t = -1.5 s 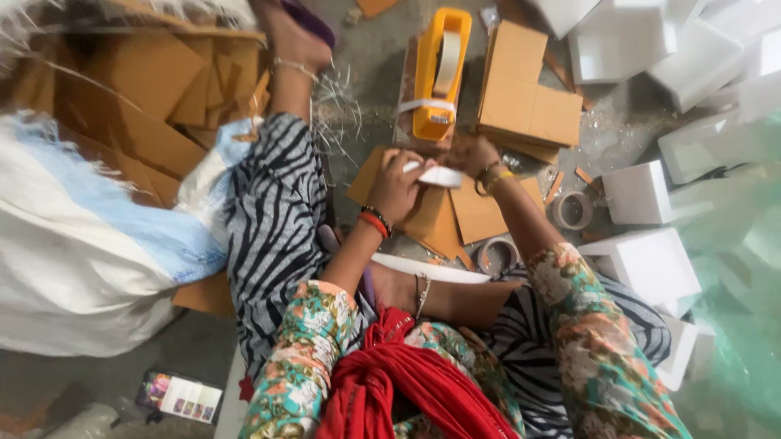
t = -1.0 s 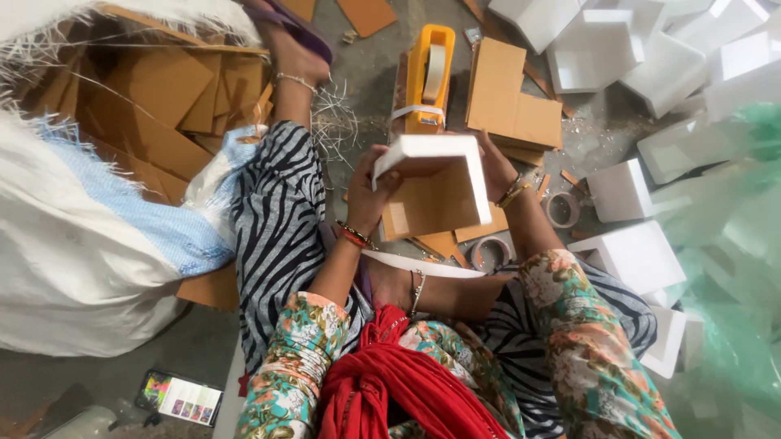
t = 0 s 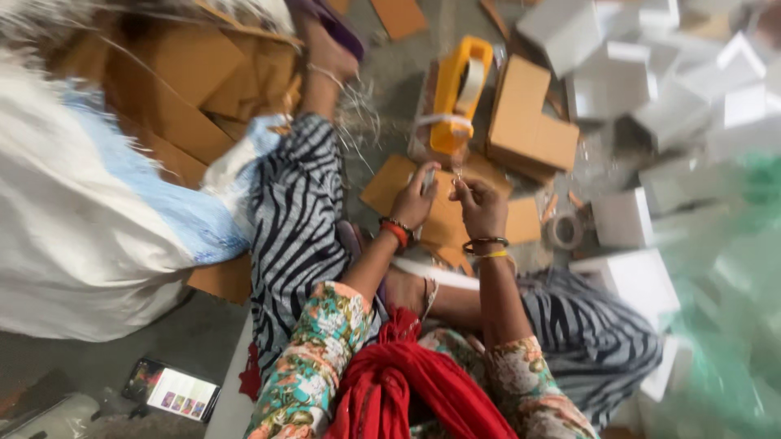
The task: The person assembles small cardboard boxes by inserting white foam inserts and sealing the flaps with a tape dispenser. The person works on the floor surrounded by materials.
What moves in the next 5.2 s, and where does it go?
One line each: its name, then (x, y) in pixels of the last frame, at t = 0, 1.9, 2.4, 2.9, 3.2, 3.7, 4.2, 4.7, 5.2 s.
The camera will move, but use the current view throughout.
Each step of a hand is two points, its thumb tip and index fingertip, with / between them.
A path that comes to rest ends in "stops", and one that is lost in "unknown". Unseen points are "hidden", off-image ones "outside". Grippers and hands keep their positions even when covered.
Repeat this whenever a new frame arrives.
white foam corner insert: (622, 219) (622, 219) (624, 231) (448, 233) (463, 246) (455, 240) (458, 236) (454, 235) (455, 241)
L-shaped cardboard piece: (388, 185) (388, 185) (388, 185) (411, 199) (416, 208) (418, 205) (419, 197) stops
left hand: (439, 185)/(436, 164) (384, 192)/(383, 185) (406, 204)/(402, 198) (393, 216)/(388, 196) (384, 213)/(387, 192) (398, 216)/(381, 184) (455, 236)/(447, 186) (445, 233)/(442, 189) (428, 231)/(437, 192)
right hand: (460, 180)/(462, 178) (671, 170)/(677, 158) (642, 232)/(623, 218) (473, 226)/(486, 212) (490, 229)/(494, 215) (474, 233)/(482, 217) (469, 232)/(481, 217) (467, 231)/(481, 216) (465, 260)/(486, 206)

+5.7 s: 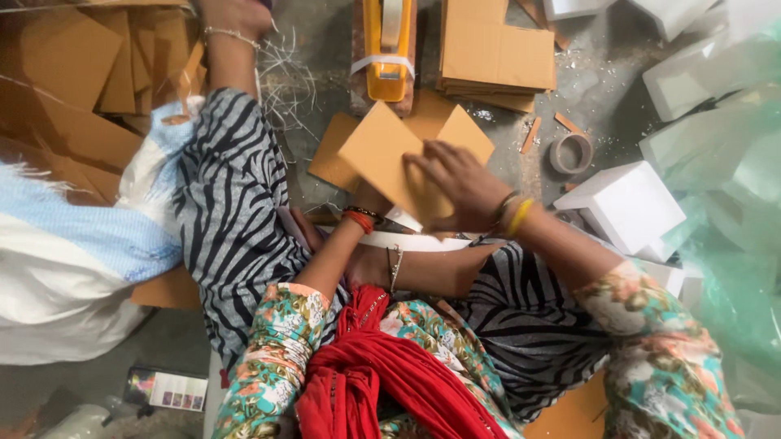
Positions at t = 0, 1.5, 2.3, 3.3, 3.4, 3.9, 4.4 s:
white foam corner insert: (404, 218) (416, 179) (404, 180) (402, 183) (402, 184) (400, 183) (398, 193)
L-shaped cardboard piece: (412, 165) (412, 211) (401, 211) (398, 212) (399, 214) (394, 213) (391, 213)
L-shaped cardboard piece: (336, 152) (336, 152) (336, 152) (336, 152) (336, 152) (430, 139) (411, 171)
left hand: (396, 183)/(391, 165) (386, 187)/(389, 144) (375, 193)/(372, 148) (371, 196)/(371, 150) (370, 197)/(370, 150) (365, 198)/(361, 153) (370, 197)/(368, 156)
right hand: (433, 231)/(417, 156) (424, 154)/(424, 153) (430, 148)/(419, 144) (580, 105)/(576, 114) (558, 122)/(565, 119) (439, 135)/(428, 144) (418, 176)/(409, 144)

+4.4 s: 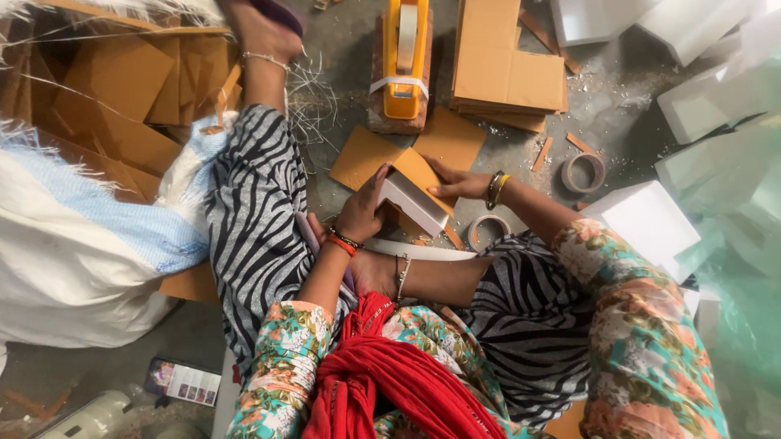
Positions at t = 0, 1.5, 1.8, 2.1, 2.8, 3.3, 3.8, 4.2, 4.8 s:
white foam corner insert: (411, 202) (389, 177) (377, 150) (381, 147) (390, 142) (393, 143) (389, 146) (405, 174) (367, 129)
L-shaped cardboard piece: (403, 221) (392, 203) (386, 182) (387, 183) (389, 182) (391, 183) (393, 182) (402, 198) (393, 163)
L-shaped cardboard piece: (421, 178) (383, 142) (362, 126) (367, 118) (356, 122) (371, 126) (375, 128) (397, 154) (328, 138)
left hand: (383, 205)/(383, 165) (367, 189)/(362, 146) (361, 159)/(351, 117) (358, 159)/(358, 122) (374, 155)/(382, 128) (365, 160)/(382, 130) (363, 162)/(381, 131) (374, 178)/(398, 158) (312, 140)/(329, 131)
right hand: (432, 187)/(425, 156) (403, 199)/(399, 155) (392, 164)/(388, 135) (403, 160)/(406, 133) (414, 79)/(418, 96) (412, 161)/(427, 138) (409, 111)/(412, 115) (427, 151)/(425, 142) (405, 137)/(393, 105)

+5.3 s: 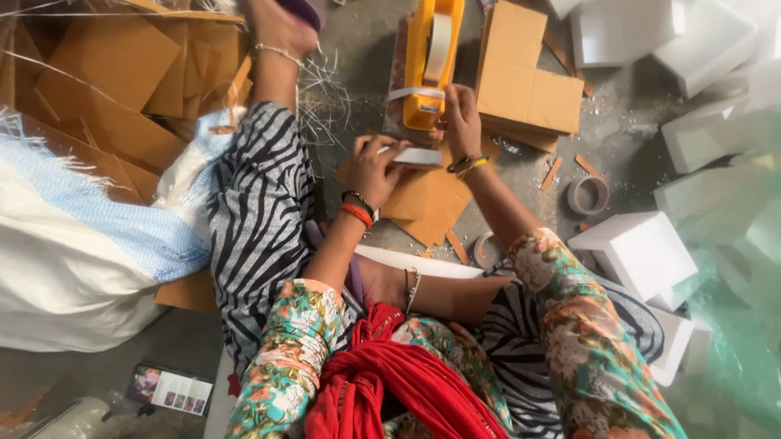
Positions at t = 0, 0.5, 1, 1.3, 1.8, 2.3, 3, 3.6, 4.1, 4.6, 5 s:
white foam corner insert: (412, 156) (416, 156) (416, 154) (419, 161) (386, 130) (403, 149) (410, 151) (415, 153) (430, 201) (429, 181) (427, 180)
L-shaped cardboard piece: (406, 195) (408, 193) (409, 191) (411, 192) (387, 172) (401, 191) (402, 192) (405, 193) (421, 222) (418, 210) (418, 210)
L-shaped cardboard piece: hidden hidden hidden hidden hidden hidden hidden hidden (426, 180) (438, 170) (434, 171)
left hand: (401, 163)/(408, 140) (406, 164)/(411, 142) (399, 163)/(412, 139) (399, 169)/(414, 148) (358, 157)/(344, 136) (405, 156)/(401, 128) (403, 163)/(408, 140) (393, 164)/(408, 142) (411, 201)/(435, 189) (411, 186)/(431, 168) (409, 186)/(428, 167)
right hand: (448, 93)/(440, 95) (426, 174)/(428, 185) (422, 125)/(423, 127) (428, 137)/(427, 137) (418, 162)/(420, 142) (421, 140)/(421, 127) (422, 175)/(430, 190) (418, 120)/(411, 122) (450, 132)/(442, 128) (441, 195)/(436, 158) (439, 191)/(453, 152)

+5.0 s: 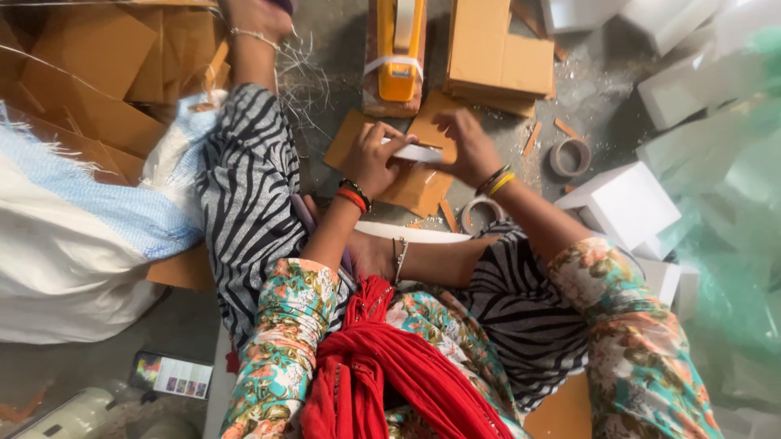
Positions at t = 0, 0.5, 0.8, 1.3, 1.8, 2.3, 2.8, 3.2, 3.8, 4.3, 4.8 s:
white foam corner insert: (415, 152) (395, 140) (391, 133) (391, 137) (385, 128) (392, 130) (396, 133) (396, 130) (420, 123) (367, 163) (390, 149)
L-shaped cardboard piece: (406, 184) (393, 172) (393, 167) (391, 173) (389, 164) (383, 172) (386, 173) (387, 167) (402, 167) hidden hidden
L-shaped cardboard piece: (421, 143) hidden hidden hidden hidden hidden hidden hidden hidden (399, 151) (426, 174)
left hand: (397, 160)/(414, 139) (375, 155)/(391, 128) (375, 150)/(387, 122) (372, 152)/(387, 123) (371, 143)/(379, 117) (372, 140)/(386, 119) (378, 139)/(391, 118) (373, 141)/(393, 118) (377, 145)/(352, 125) (358, 135)/(357, 105) (400, 147)/(396, 132)
right hand: (427, 163)/(439, 122) (424, 155)/(429, 148) (412, 176)/(422, 154) (408, 200)/(407, 180) (464, 140)/(475, 126) (413, 55)/(410, 71) (410, 144)/(425, 132) (403, 101)/(401, 102) (458, 118)/(444, 97) (438, 147)/(434, 133) (425, 58)/(436, 61)

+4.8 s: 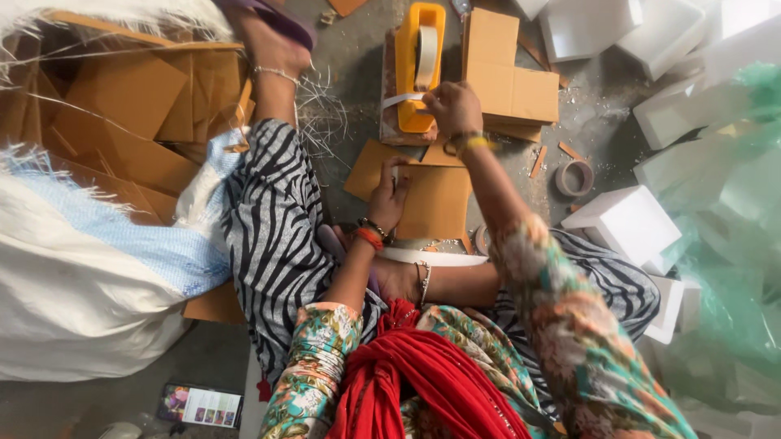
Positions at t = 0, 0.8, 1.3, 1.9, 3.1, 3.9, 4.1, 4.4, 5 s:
white foam corner insert: (586, 26) (586, 26) (586, 26) (586, 26) (487, 152) (440, 193) (440, 189) (440, 187) (434, 168)
L-shaped cardboard piece: (499, 83) (499, 83) (499, 83) (499, 83) (499, 83) (499, 83) (499, 83) (494, 74) (438, 198)
left hand: (407, 177)/(402, 163) (433, 186)/(406, 154) (431, 228)/(412, 156) (419, 201)/(406, 202) (414, 205)/(401, 216) (429, 190)/(408, 161) (422, 196)/(415, 151) (419, 191)/(415, 146) (419, 194)/(416, 162)
right hand: (426, 95)/(436, 97) (417, 122)/(419, 134) (425, 174)/(420, 138) outside (529, 153)/(537, 126) (454, 183)/(458, 152) (460, 129)/(466, 117) (459, 122)/(480, 71) (470, 226)/(441, 211)

